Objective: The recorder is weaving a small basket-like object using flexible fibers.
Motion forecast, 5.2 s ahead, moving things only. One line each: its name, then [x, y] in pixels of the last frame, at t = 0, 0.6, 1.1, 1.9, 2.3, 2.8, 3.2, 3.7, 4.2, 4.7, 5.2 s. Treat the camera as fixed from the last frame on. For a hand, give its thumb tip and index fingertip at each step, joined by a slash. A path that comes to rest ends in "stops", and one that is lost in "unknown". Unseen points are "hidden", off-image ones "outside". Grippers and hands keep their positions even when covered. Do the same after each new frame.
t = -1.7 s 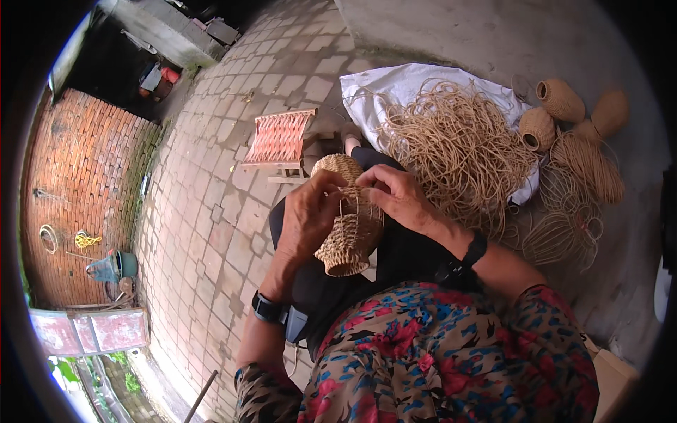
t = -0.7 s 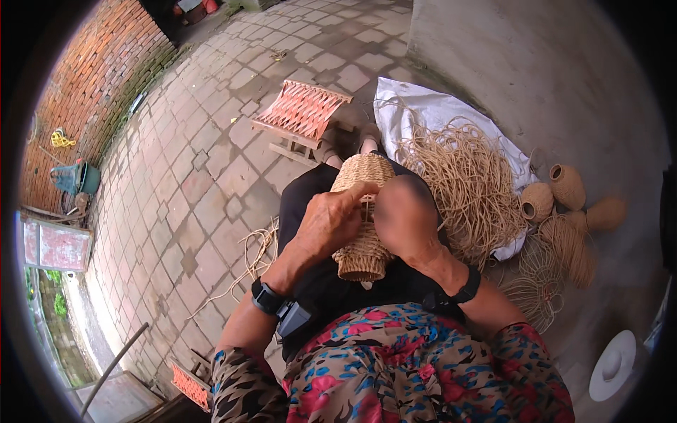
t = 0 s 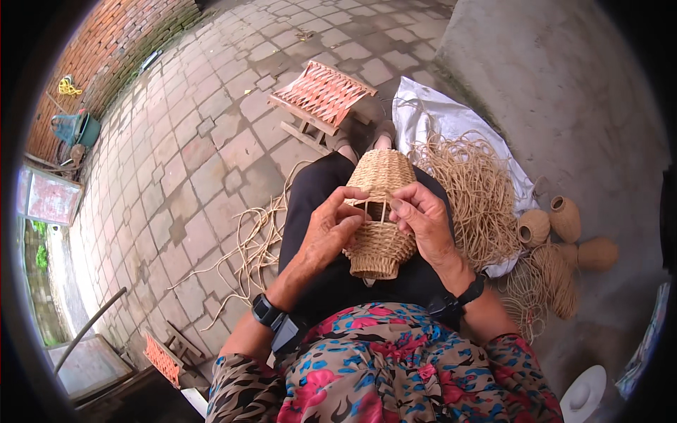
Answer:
twisted tan fiber cord: [366, 202] [391, 202] hidden hidden [385, 210] [367, 212] [368, 206] [366, 216] [368, 217] [371, 214] [366, 211]
left hand: [363, 218]/[366, 199] [376, 212]/[385, 191] [375, 212]/[392, 184] [379, 206]/[396, 181] [369, 203]/[369, 194] [358, 185]/[361, 198] [363, 200]/[363, 200] [354, 199]/[359, 191] [355, 205]/[358, 199] [344, 217]/[349, 212] [354, 211]/[356, 206]
right hand: [396, 202]/[392, 203] [406, 213]/[411, 213] [397, 216]/[401, 215] [394, 208]/[399, 209] [403, 200]/[405, 198] [379, 209]/[381, 205] [381, 205]/[384, 199] [381, 216]/[383, 211] [384, 214]/[386, 212] [382, 204]/[383, 201] [378, 218]/[381, 212]

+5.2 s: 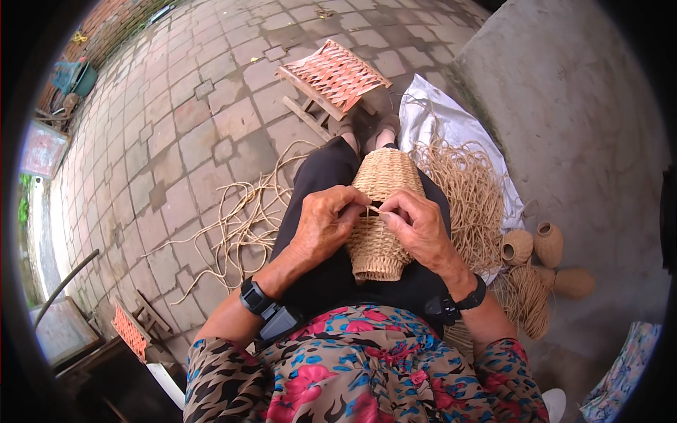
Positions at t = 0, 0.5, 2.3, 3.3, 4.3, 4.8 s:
twisted tan fiber cord: [373, 209] [376, 206] [388, 216] [390, 222] [418, 233] [418, 248]
left hand: [361, 207]/[364, 202] [347, 194]/[358, 180] [373, 220]/[369, 217] [375, 219]/[369, 222] [354, 210]/[350, 220] [354, 220]/[346, 227]
right hand: [386, 219]/[390, 213] [393, 212]/[393, 208] [409, 218]/[412, 212] [406, 228]/[408, 227] [443, 235]/[445, 226] [420, 251]/[420, 253]

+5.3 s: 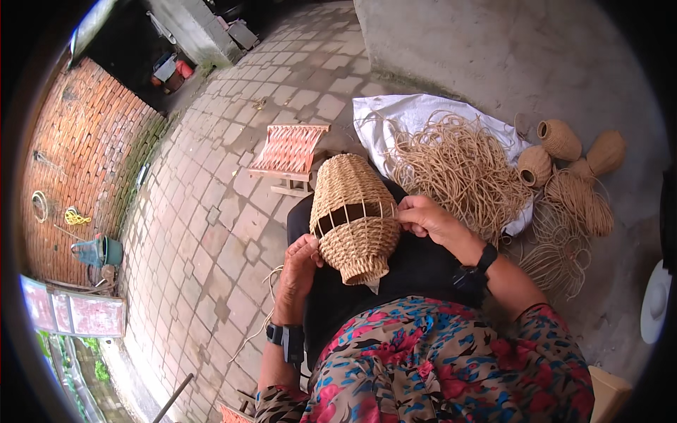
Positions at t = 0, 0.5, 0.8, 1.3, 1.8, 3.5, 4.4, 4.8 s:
twisted tan fiber cord: [392, 217] [363, 216] [369, 213] [371, 192] [385, 190] [379, 210] [386, 235] [394, 217]
left hand: [315, 240]/[317, 248] [345, 227]/[344, 219] [351, 229]/[349, 225] [347, 236]/[341, 232] [348, 235]/[343, 230] [344, 227]/[345, 218] [358, 232]/[355, 223] [338, 236]/[334, 229]
right hand: [398, 217]/[401, 218] [370, 220]/[377, 216] [380, 211]/[390, 209] [355, 208]/[357, 212] [352, 223]/[351, 213] [396, 209]/[393, 203] [383, 222]/[390, 224] [404, 218]/[410, 218]

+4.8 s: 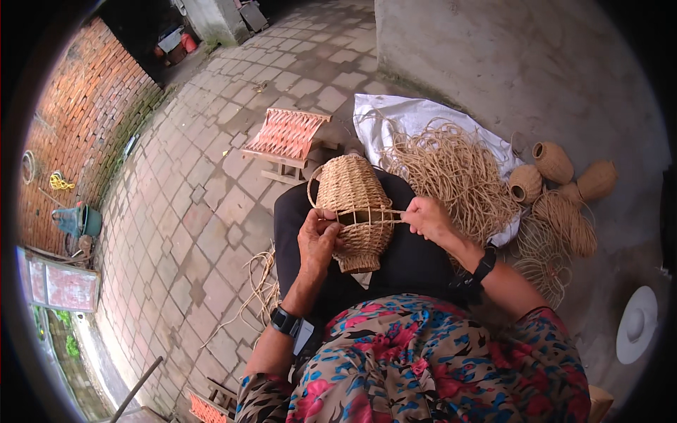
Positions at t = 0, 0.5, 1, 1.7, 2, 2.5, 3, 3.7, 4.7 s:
twisted tan fiber cord: [389, 214] [381, 219] [395, 229] [416, 216] [391, 212] [413, 219] [360, 215] [396, 219] [395, 225]
left hand: [336, 225]/[333, 217] [368, 222]/[376, 213] [370, 222]/[375, 214] [375, 225]/[377, 220] [371, 224]/[372, 218] [347, 207]/[344, 198] [302, 210]/[297, 193] [207, 260]/[198, 255] [365, 224]/[370, 211]
right hand: [403, 215]/[409, 215] [394, 212]/[400, 211] [402, 220]/[408, 218] [453, 225]/[453, 222] [403, 215]/[403, 201] [475, 227]/[477, 230] [388, 222]/[396, 219] [456, 200]/[460, 194] [496, 206]/[495, 208]

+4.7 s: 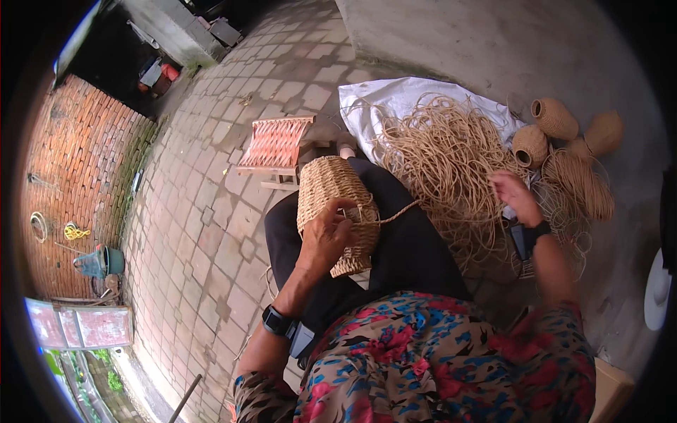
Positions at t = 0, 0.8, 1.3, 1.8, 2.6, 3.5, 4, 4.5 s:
twisted tan fiber cord: [394, 216] [383, 188] [363, 213] [363, 234] [407, 195] [394, 202] [388, 208] [385, 207]
left hand: [351, 225]/[355, 211] [331, 230]/[322, 225] [316, 232]/[308, 227] [322, 235]/[314, 231] [301, 219]/[296, 219] [292, 223]/[289, 225] [301, 221]/[296, 222] [299, 217]/[295, 207]
right hand: [499, 179]/[498, 182] [370, 215]/[374, 218] [375, 201]/[378, 203] [378, 217]/[386, 218] [538, 170]/[538, 174] [510, 185]/[514, 177] [415, 203]/[417, 206] [412, 204]/[423, 206]

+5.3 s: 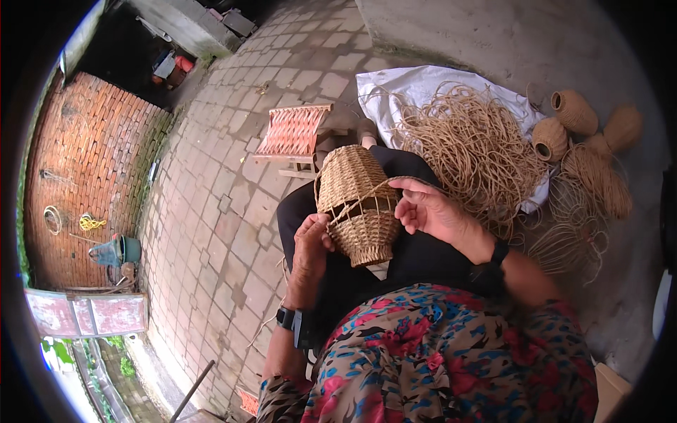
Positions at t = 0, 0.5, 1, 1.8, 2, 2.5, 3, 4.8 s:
left hand: [322, 217]/[327, 219] [331, 222]/[333, 224] [328, 229]/[331, 227] [325, 224]/[330, 231] [324, 224]/[330, 232] [326, 223]/[336, 228] [326, 209]/[343, 219] [326, 218]/[336, 230]
right hand: [408, 192]/[391, 188] [377, 179]/[370, 181] [387, 219]/[377, 218] [380, 202]/[373, 215] [381, 205]/[372, 217] [389, 196]/[380, 206] [363, 210]/[362, 202] [597, 355]/[594, 343]

